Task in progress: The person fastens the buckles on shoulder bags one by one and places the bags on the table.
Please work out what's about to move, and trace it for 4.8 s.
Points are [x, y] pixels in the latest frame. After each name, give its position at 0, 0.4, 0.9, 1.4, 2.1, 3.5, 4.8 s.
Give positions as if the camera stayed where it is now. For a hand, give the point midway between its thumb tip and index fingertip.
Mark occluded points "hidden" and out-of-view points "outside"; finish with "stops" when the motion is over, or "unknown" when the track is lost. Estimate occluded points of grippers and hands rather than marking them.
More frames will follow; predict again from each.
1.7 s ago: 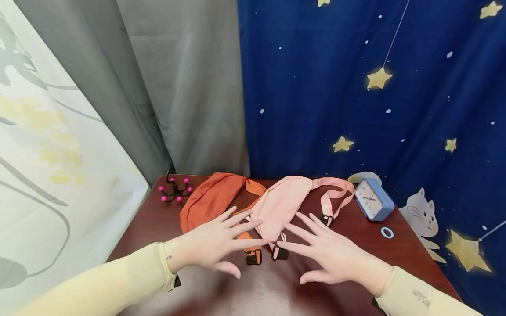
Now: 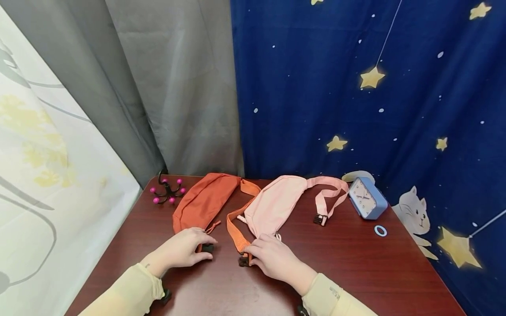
right hand: [242, 260] [237, 261] [234, 259] [230, 259] [222, 256] [210, 254] [208, 256]

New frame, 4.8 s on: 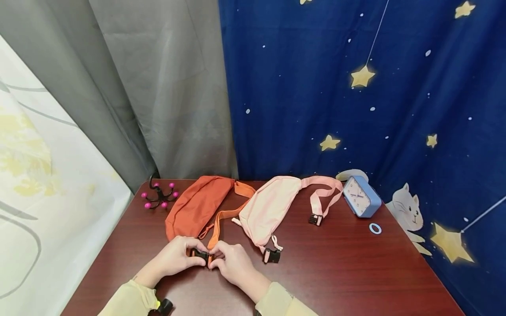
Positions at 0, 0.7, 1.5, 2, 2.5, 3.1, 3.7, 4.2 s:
left hand: [203, 260] [203, 260] [204, 259] [204, 259] [213, 253] [252, 252] [280, 253] [281, 253]
right hand: [203, 261] [201, 260] [202, 260] [201, 261] [214, 255] [275, 222] [308, 212] [311, 214]

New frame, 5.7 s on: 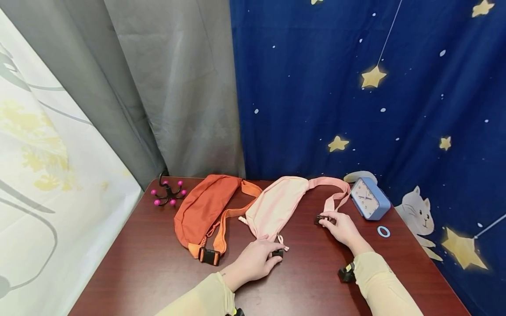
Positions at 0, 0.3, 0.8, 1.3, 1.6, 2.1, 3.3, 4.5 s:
right hand: [316, 219] [315, 221] [310, 226] [303, 233] [299, 238] [291, 249] [281, 256] [283, 255]

